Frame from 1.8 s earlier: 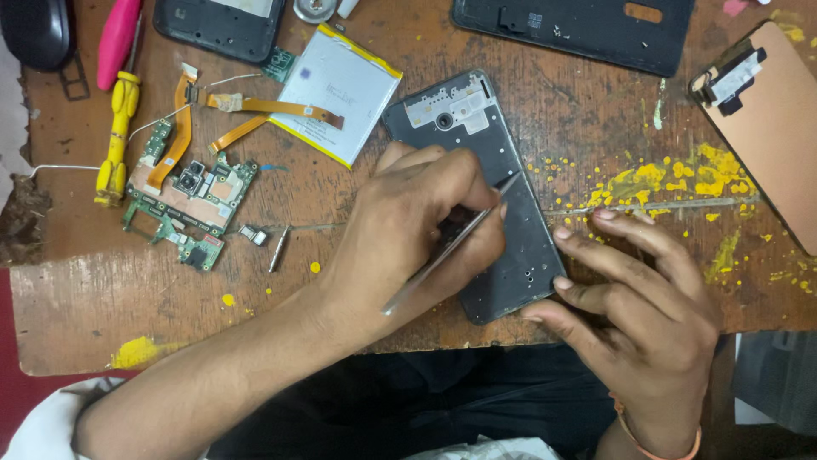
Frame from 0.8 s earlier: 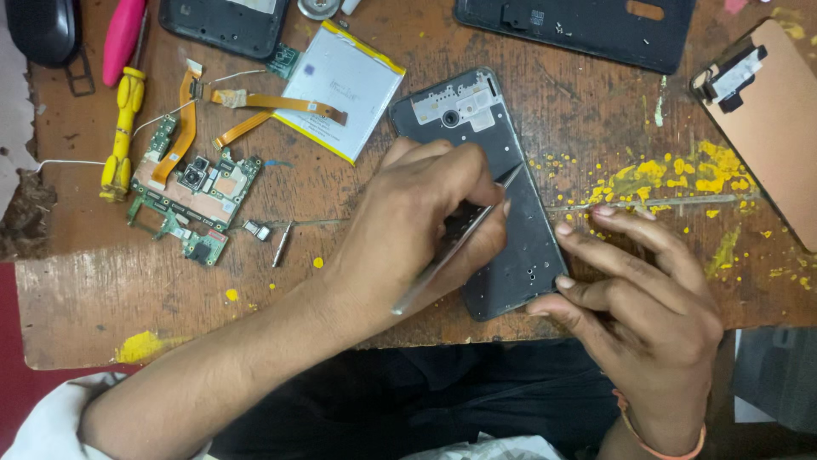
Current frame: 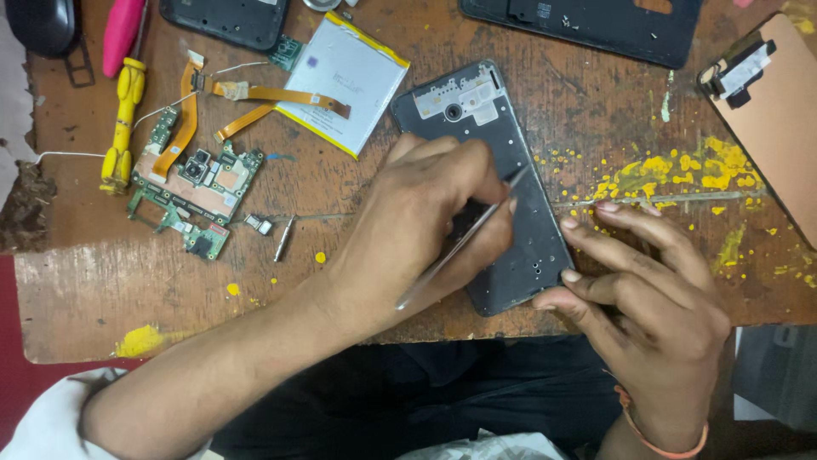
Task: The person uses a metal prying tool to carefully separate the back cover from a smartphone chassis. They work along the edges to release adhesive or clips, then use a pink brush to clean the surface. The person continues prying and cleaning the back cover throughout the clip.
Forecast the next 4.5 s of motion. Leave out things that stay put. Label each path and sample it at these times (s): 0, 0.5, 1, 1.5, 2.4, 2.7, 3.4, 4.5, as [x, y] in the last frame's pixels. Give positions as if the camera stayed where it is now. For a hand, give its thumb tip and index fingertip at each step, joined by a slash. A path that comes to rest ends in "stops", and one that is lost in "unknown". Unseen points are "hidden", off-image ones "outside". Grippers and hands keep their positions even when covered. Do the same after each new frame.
metal tweezers: [461, 239] [460, 230] [461, 215] [459, 213] [457, 227] [456, 241] [458, 247] [574, 284]
left hand: [512, 215]/[489, 210] [504, 205]/[492, 193] [492, 192]/[482, 179] [496, 187]/[478, 177] [501, 202]/[481, 199] [508, 219]/[484, 211] [509, 228]/[486, 216] [387, 249]/[391, 212]
right hand: [533, 298]/[579, 290] [530, 300]/[577, 292] [531, 296]/[575, 287] [531, 298]/[576, 286] [531, 300]/[574, 288] [531, 300]/[577, 289] [531, 302]/[578, 291] [619, 257]/[609, 242]

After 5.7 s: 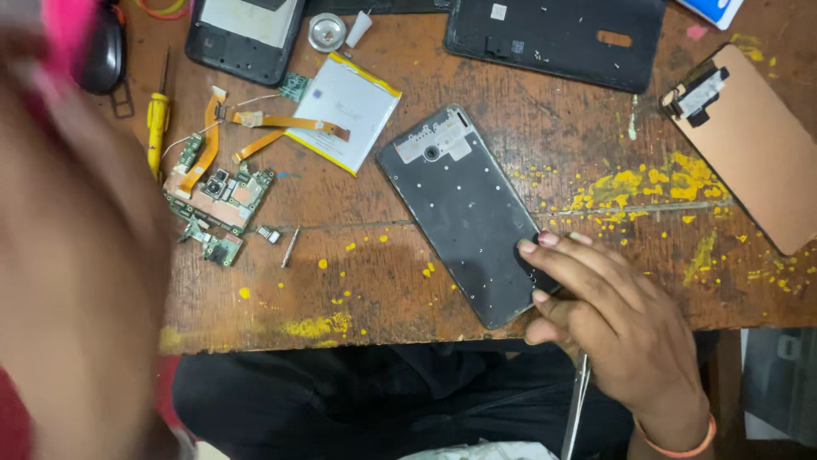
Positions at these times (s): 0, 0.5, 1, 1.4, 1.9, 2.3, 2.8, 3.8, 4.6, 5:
dark smartphone chassis: [468, 216] [481, 241] [481, 243] [474, 244] [472, 245] [473, 247] [477, 249] [480, 239] stops
metal tweezers: [581, 383] [579, 403] [576, 403] [575, 404] [574, 404] [574, 406] [573, 408] [619, 415] [457, 424] [462, 322]
pink toothbrush: [70, 32] [478, 291] [406, 213] [452, 265] [409, 226] [457, 286] [319, 172] [122, 81] stops
left hand: [88, 206]/[55, 158] [422, 349]/[450, 296] [360, 270]/[372, 241] [371, 298]/[402, 274] [364, 290]/[387, 257] [405, 302]/[414, 285] [272, 227]/[291, 181] outside/[605, 447] [532, 433]/[538, 407] [506, 291]/[492, 278]
right hand: [519, 327]/[551, 308] [521, 361]/[552, 336] [521, 349]/[559, 339] [521, 347]/[551, 333] [524, 345]/[558, 337] [522, 347]/[556, 338] [521, 350]/[559, 340] [558, 347]/[618, 310] [559, 383]/[564, 353] [540, 345]/[568, 287]

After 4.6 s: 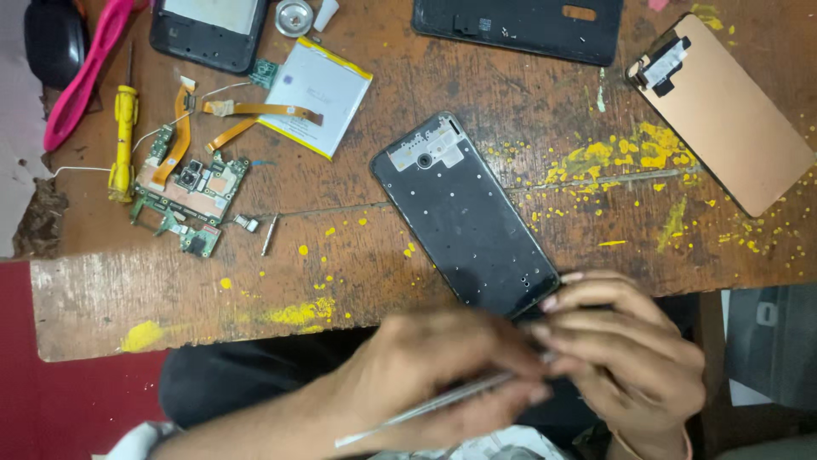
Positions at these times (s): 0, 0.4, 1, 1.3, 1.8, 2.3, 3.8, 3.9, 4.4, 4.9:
dark smartphone chassis: [466, 217] [463, 223] [459, 203] stops
metal tweezers: [444, 400] [446, 300] [448, 263] [445, 260] [446, 261] [447, 259] [447, 265] [449, 266] [453, 282] [450, 278]
left hand: [517, 404]/[523, 377] [488, 267]/[473, 253] [500, 240]/[483, 232] [500, 237]/[478, 234] [500, 237]/[474, 236] [502, 239]/[480, 233] [503, 244]/[480, 247] [503, 244]/[480, 247] [502, 262]/[482, 251] [501, 262]/[481, 251]
right hand: [544, 356]/[549, 326] [526, 321]/[550, 262] [512, 297]/[533, 261] [513, 300]/[533, 268] [533, 272]/[537, 276] [531, 276]/[534, 277] [537, 280]/[535, 277] [538, 282]/[534, 277] [536, 279]/[533, 275] [537, 286]/[534, 272]

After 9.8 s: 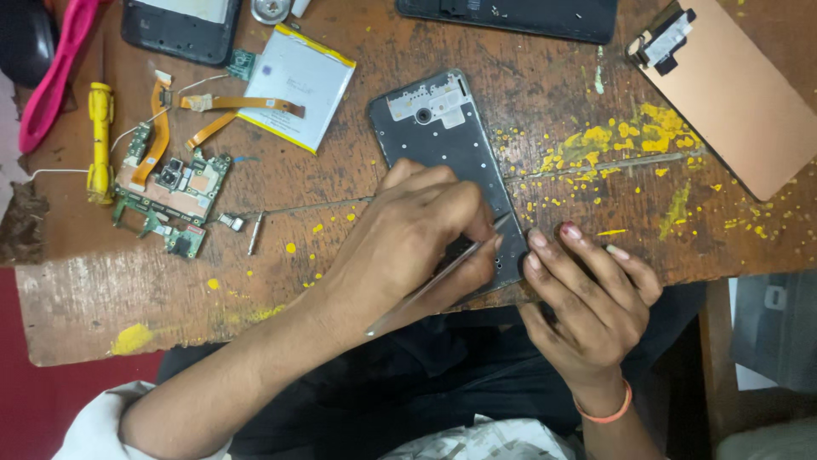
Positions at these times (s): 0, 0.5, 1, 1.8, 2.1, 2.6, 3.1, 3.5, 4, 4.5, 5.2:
left hand: [494, 259]/[473, 245] [498, 258]/[476, 247] [496, 258]/[474, 247] [500, 253]/[472, 249] [500, 253]/[475, 247] [501, 264]/[479, 253] [499, 272]/[483, 260] [499, 275]/[479, 262] [496, 261]/[476, 250] [498, 262]/[474, 253] [495, 250]/[472, 241]

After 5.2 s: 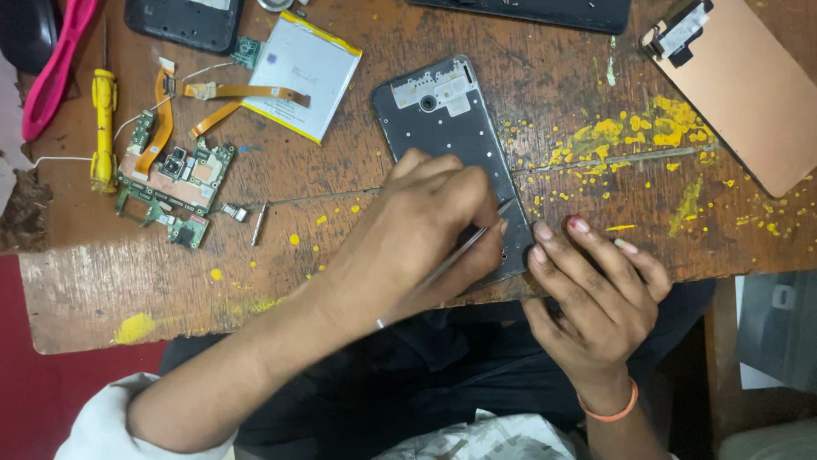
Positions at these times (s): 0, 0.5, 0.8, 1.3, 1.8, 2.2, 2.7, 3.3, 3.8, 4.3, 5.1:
dark smartphone chassis: [454, 176] [456, 180] [456, 180] [455, 177] [456, 178] [451, 179] [441, 187] [441, 184] [441, 188] [445, 183] [451, 188]
metal tweezers: [446, 262] [448, 265] [447, 263] [445, 270] [429, 249] [435, 323] [447, 329] [448, 325] [420, 306] [424, 308] [451, 291]
left hand: [505, 243]/[482, 234] [503, 245]/[481, 232] [502, 252]/[484, 238] [510, 257]/[483, 247] [508, 232]/[484, 219] [472, 319]/[473, 266] [457, 323]/[470, 279] [456, 327]/[466, 280] [445, 304]/[458, 255] [432, 304]/[463, 257] [506, 255]/[484, 240]
right hand: [535, 275]/[532, 255] [536, 275]/[533, 256] [535, 276]/[532, 257] [535, 274]/[532, 254] [530, 285]/[532, 253] [528, 248]/[542, 222] [526, 224]/[540, 212] [544, 215]/[560, 206] [522, 271]/[523, 221] [522, 302]/[542, 224] [520, 278]/[557, 242]

